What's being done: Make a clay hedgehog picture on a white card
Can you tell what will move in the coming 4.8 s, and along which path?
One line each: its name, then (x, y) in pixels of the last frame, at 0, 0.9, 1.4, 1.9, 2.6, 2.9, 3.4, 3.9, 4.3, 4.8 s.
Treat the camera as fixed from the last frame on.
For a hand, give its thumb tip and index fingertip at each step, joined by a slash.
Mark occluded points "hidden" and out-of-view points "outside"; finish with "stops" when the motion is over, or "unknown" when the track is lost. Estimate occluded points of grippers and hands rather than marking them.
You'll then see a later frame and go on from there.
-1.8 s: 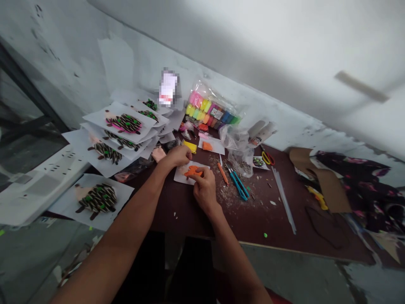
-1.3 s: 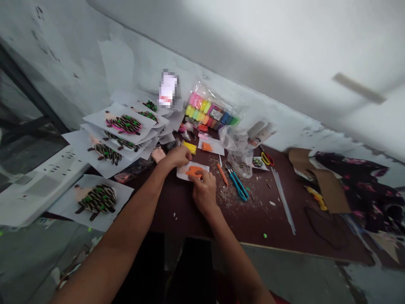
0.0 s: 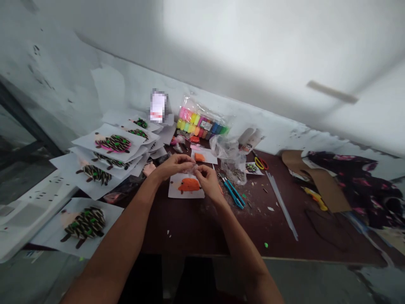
left hand: (194, 162)/(194, 164) (194, 169)/(192, 168) (196, 171)/(195, 170) (196, 168)/(195, 168) (197, 171)/(195, 171) (197, 170)/(193, 167) (196, 170)/(195, 167) (197, 169)/(197, 168) (196, 171)/(193, 173) (196, 168)/(194, 168)

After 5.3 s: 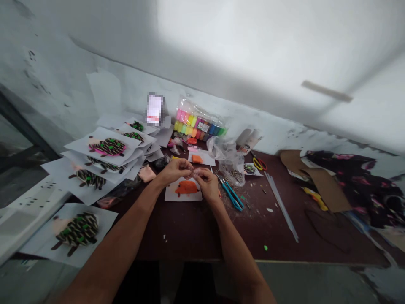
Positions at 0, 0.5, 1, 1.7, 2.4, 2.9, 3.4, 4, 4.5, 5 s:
small clear wrapper with brown clay: (191, 174) (190, 176) (190, 175) (186, 167) (188, 175) (187, 178) (186, 180) (183, 180) stops
left hand: (193, 174)/(192, 171) (193, 174)/(191, 172) (194, 175)/(191, 171) (185, 161)/(187, 162) (196, 171)/(192, 171) (195, 171)/(195, 174) (200, 174)/(196, 177) (197, 169)/(193, 174) (199, 167)/(193, 174) (199, 172)/(190, 177)
right hand: (193, 174)/(192, 175) (194, 174)/(192, 177) (194, 175)/(191, 177) (203, 168)/(200, 171) (197, 173)/(192, 169) (196, 172)/(194, 171) (197, 170)/(198, 172) (200, 171)/(197, 174) (192, 175)/(196, 174) (196, 174)/(194, 176)

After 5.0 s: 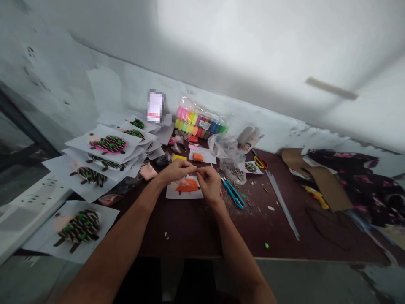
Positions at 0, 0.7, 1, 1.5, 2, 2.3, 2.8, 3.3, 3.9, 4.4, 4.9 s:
small brown clay piece: (197, 170) (195, 171) (195, 185) (190, 191) (189, 192) stops
left hand: (200, 170)/(191, 175) (194, 169)/(189, 175) (179, 166)/(181, 168) (176, 169)/(180, 170) (176, 172)/(180, 173) (175, 174)/(179, 173) stops
right hand: (198, 172)/(196, 174) (197, 172)/(195, 174) (195, 184)/(192, 187) (190, 189)/(190, 192) (191, 195)/(188, 193) (192, 198)/(187, 194) (194, 199)/(187, 193) (194, 199)/(186, 196) (196, 197)/(187, 192) (196, 197)/(187, 192) (193, 189)/(190, 189)

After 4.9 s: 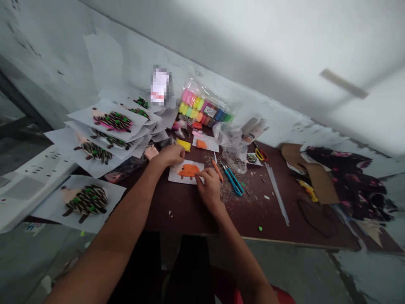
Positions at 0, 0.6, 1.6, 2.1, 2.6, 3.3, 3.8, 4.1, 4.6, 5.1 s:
small clear wrapper with brown clay: hidden hidden (181, 156) (185, 153) (198, 162) (205, 158) (211, 156) (203, 140) (206, 143) hidden
left hand: (178, 160)/(182, 160) (178, 159)/(182, 160) (189, 145)/(187, 149) (189, 134)/(190, 141) (205, 148)/(203, 153) (207, 155)/(202, 157) (198, 144)/(196, 139) (181, 139)/(181, 140) (172, 154)/(177, 154) (174, 155)/(180, 155)
right hand: (197, 174)/(193, 174) (190, 171)/(187, 171) (215, 159)/(217, 157) (217, 157)/(216, 163) (202, 163)/(201, 167) (210, 160)/(210, 165) (214, 159)/(211, 164) (209, 143)/(207, 142) (210, 149)/(206, 148) (216, 167)/(219, 173)

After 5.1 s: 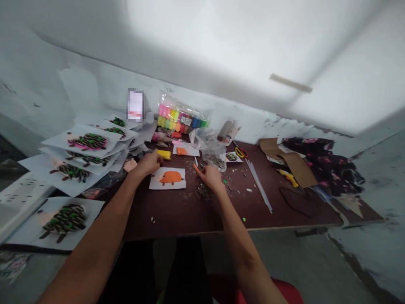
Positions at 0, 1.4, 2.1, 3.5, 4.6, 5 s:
left hand: (156, 164)/(162, 163) (162, 158)/(164, 160) (163, 157)/(164, 159) (162, 158)/(164, 160) (160, 166)/(163, 170) (153, 167)/(158, 167)
right hand: (197, 169)/(201, 174) (213, 170)/(211, 168) (211, 161)/(209, 160) (221, 175)/(220, 173) (208, 164)/(206, 160) (200, 160)/(199, 161)

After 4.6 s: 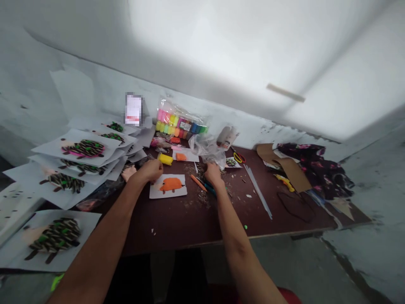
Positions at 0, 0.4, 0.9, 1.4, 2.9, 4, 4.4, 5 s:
white card with orange clay hedgehog: (168, 186) (168, 186) (168, 186) (168, 186) (169, 199) stops
left hand: (159, 173)/(162, 177) (152, 174)/(156, 175) (154, 176)/(157, 179) (167, 170)/(169, 171) (162, 184)/(165, 183) stops
right hand: (208, 171)/(205, 166) (199, 166)/(198, 167) (198, 169)/(196, 169) (198, 168)/(194, 166) (174, 184)/(171, 184) (175, 186)/(170, 188) stops

